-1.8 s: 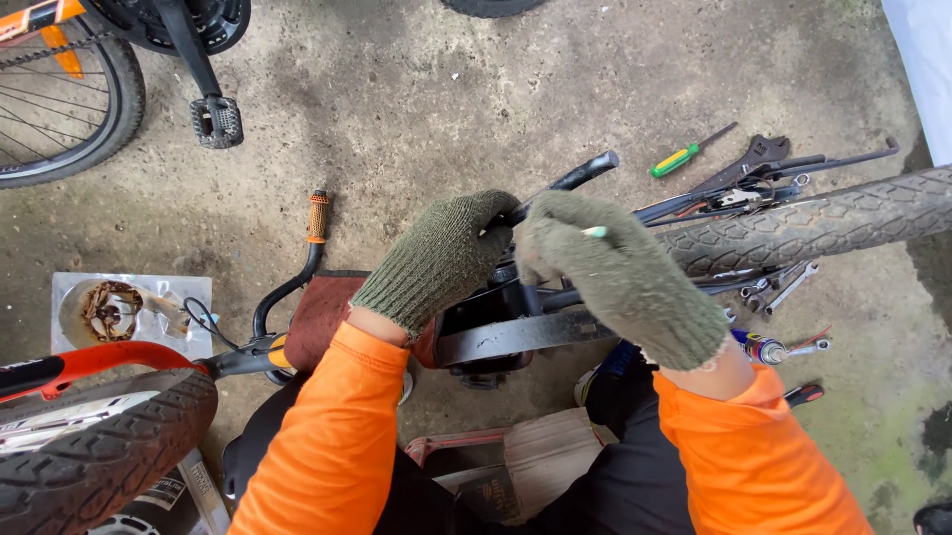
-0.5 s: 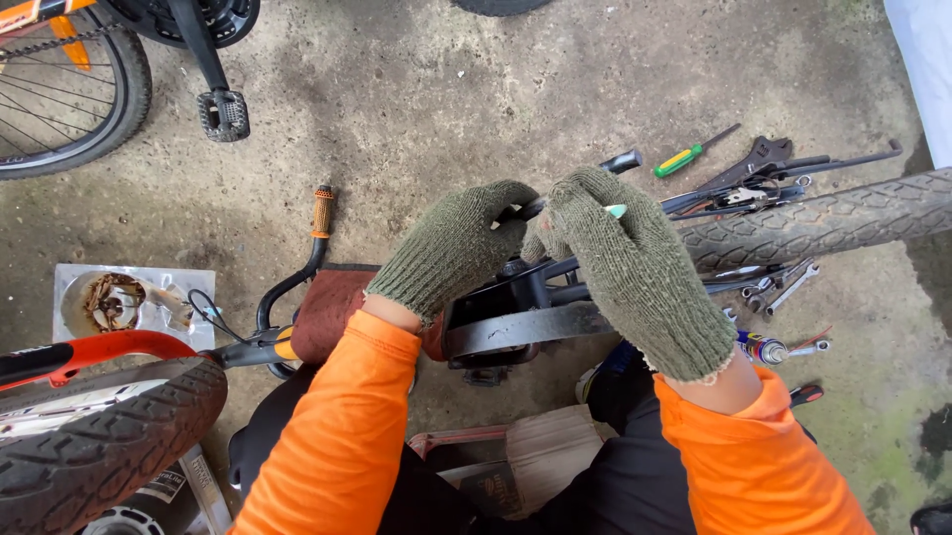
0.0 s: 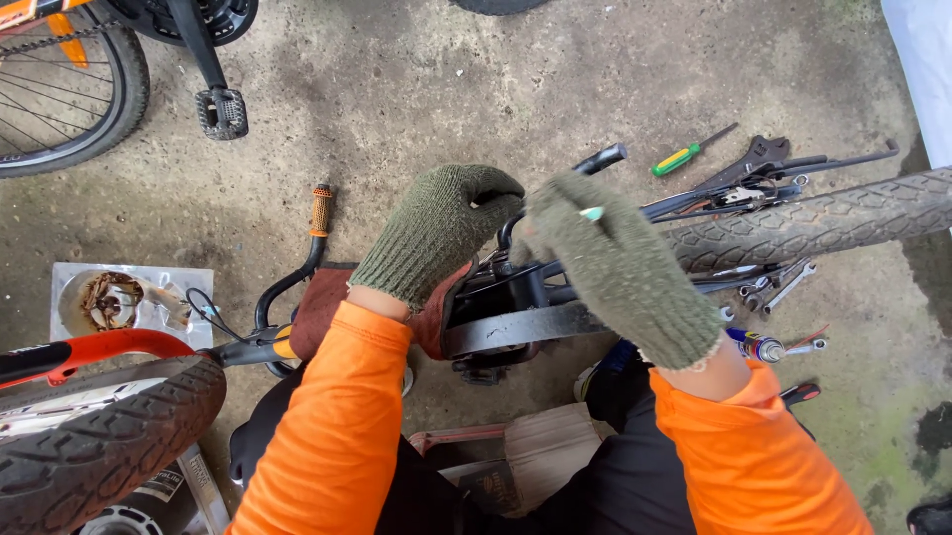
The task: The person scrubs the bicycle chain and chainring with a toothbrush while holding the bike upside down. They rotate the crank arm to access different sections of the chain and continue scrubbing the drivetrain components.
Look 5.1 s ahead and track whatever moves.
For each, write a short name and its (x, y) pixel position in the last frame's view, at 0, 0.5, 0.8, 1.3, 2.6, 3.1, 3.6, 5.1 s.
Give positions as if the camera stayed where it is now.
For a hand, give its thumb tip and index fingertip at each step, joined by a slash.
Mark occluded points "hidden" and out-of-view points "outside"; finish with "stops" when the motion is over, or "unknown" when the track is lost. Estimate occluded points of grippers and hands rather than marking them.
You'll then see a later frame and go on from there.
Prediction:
white and green toothbrush: (589, 214) (563, 224) (644, 196) (590, 231) (606, 216) (588, 227) (593, 222) (606, 224)
left hand: (509, 205)/(515, 194) (498, 227)/(509, 212) (505, 222)/(518, 216) (499, 221)/(517, 209) (487, 229)/(507, 214) (493, 225)/(506, 212) (496, 230)/(504, 219) (480, 263)/(492, 259)
right hand: (542, 201)/(544, 238) (524, 215)/(511, 242) (573, 185)/(581, 217) (583, 212)/(565, 224) (593, 163)/(565, 177) (572, 172)/(547, 197) (535, 215)/(507, 230) (644, 116)/(598, 164)

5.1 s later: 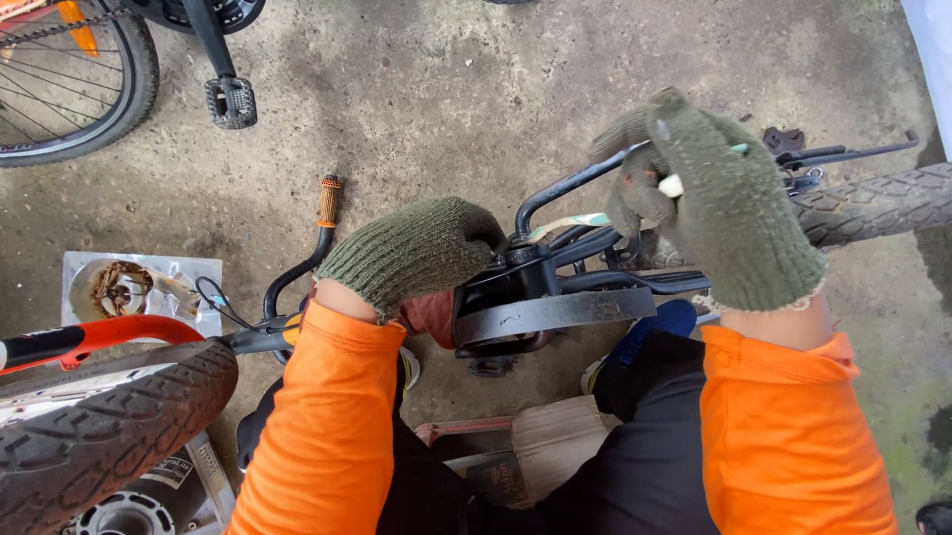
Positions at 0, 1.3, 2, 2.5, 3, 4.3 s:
white and green toothbrush: (613, 217) (597, 204) (545, 238) (550, 237) (564, 232) (603, 213)
left hand: (483, 258)/(495, 254) (483, 230)/(491, 214) (495, 233)/(500, 217) (484, 230)/(493, 214) (484, 229)/(496, 214) (477, 234)/(491, 217)
right hand: (654, 105)/(605, 156) (542, 205)/(516, 206) (574, 161)/(564, 203) (580, 147)/(564, 216) (599, 142)/(587, 198) (583, 150)/(572, 208)

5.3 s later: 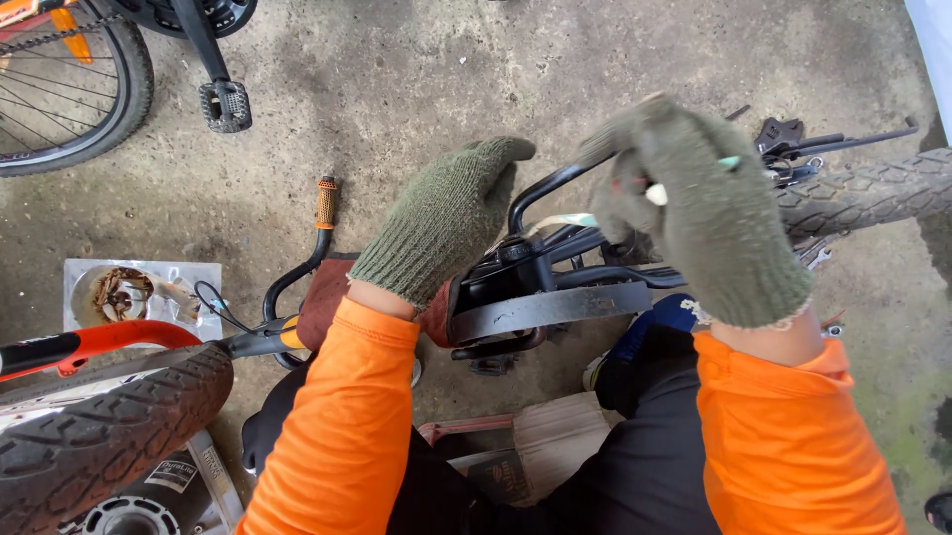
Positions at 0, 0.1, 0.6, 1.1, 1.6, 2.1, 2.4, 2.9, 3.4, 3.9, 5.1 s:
white and green toothbrush: (595, 218) (614, 223) (615, 218) (593, 189) (611, 179) (613, 179) (620, 180) (621, 180) (608, 187) (588, 199) (612, 196)
black bicycle crank arm: (562, 175) (570, 172) (541, 149) (488, 169) (471, 171) (473, 187) (459, 198) (484, 203) (486, 205) (495, 207) (499, 204)
left hand: (507, 178)/(525, 152) (524, 181)/(548, 145) (572, 153)/(569, 155) (538, 111)/(543, 130) (514, 99)/(528, 124) (471, 139)/(469, 125) (434, 175)/(415, 149) (461, 213)/(442, 209) (474, 215)/(456, 220) (479, 236)/(465, 216) (499, 216)/(479, 204)
right hand: (638, 123)/(603, 168) (681, 113)/(627, 156) (699, 95)/(639, 157) (597, 140)/(574, 131) (625, 126)/(610, 104) (629, 110)/(596, 111) (653, 100)/(619, 99) (640, 124)/(610, 109) (614, 131)/(585, 123) (587, 128)/(560, 143) (629, 109)/(593, 119)

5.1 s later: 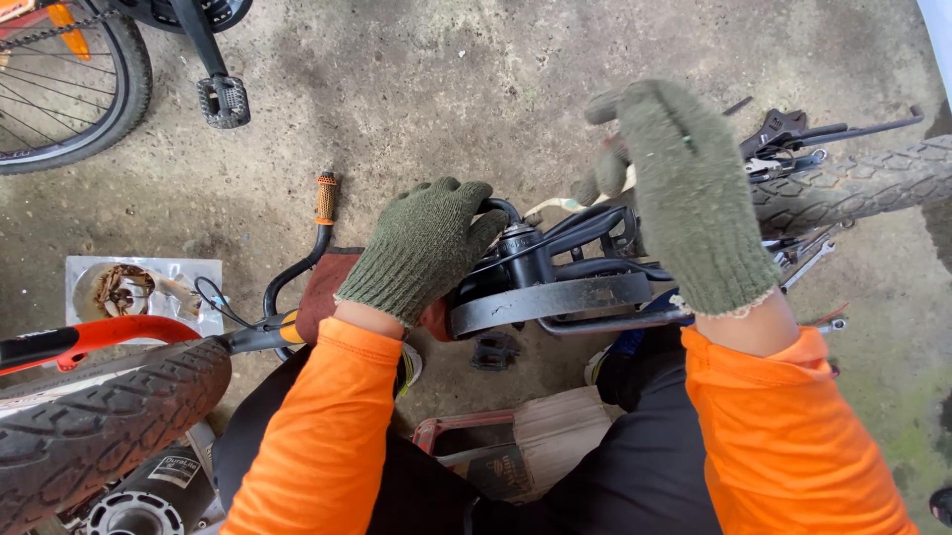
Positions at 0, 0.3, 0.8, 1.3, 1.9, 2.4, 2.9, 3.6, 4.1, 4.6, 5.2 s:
white and green toothbrush: (607, 195) (588, 210) (599, 191) (551, 207) hidden hidden (534, 215) stops
left hand: (496, 216)/(476, 204) (494, 232)/(502, 203) (492, 263)/(514, 237) (501, 263)/(510, 234) (498, 264)/(504, 237) (500, 265)/(504, 236) (495, 267)/(510, 239) (498, 264)/(509, 231) stops
right hand: (622, 107)/(586, 117) (590, 124)/(559, 138) (616, 103)/(589, 101) (615, 120)/(571, 124) (538, 174)/(513, 175) (535, 180)/(508, 175) (562, 173)/(530, 149) (556, 169)/(521, 158) (536, 176)/(506, 169) (550, 171)/(518, 164) (553, 187)/(519, 170)

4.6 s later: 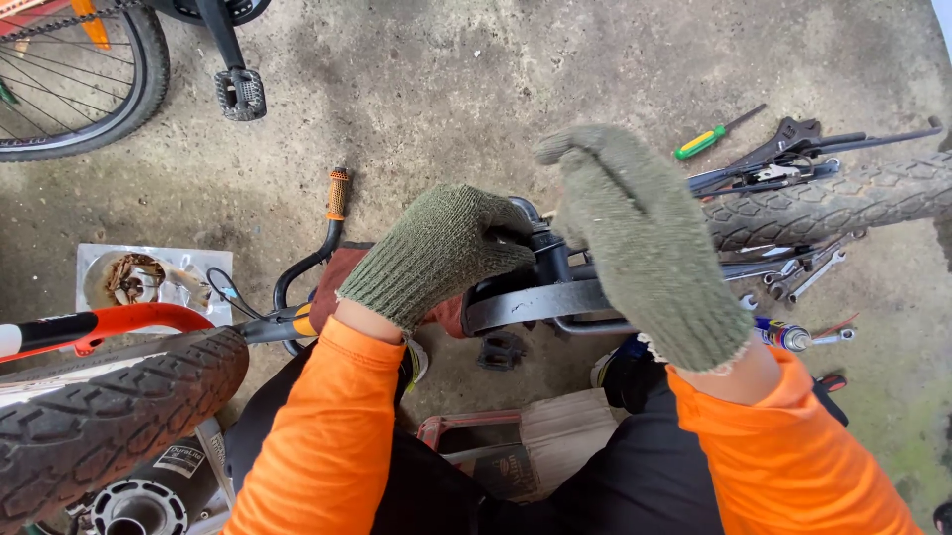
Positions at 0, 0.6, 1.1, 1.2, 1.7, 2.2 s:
right hand: (576, 169)/(543, 162) (579, 185)/(545, 167) (550, 197)/(523, 180) (542, 195)/(516, 182) (565, 181)/(533, 169) (566, 187)/(535, 167)

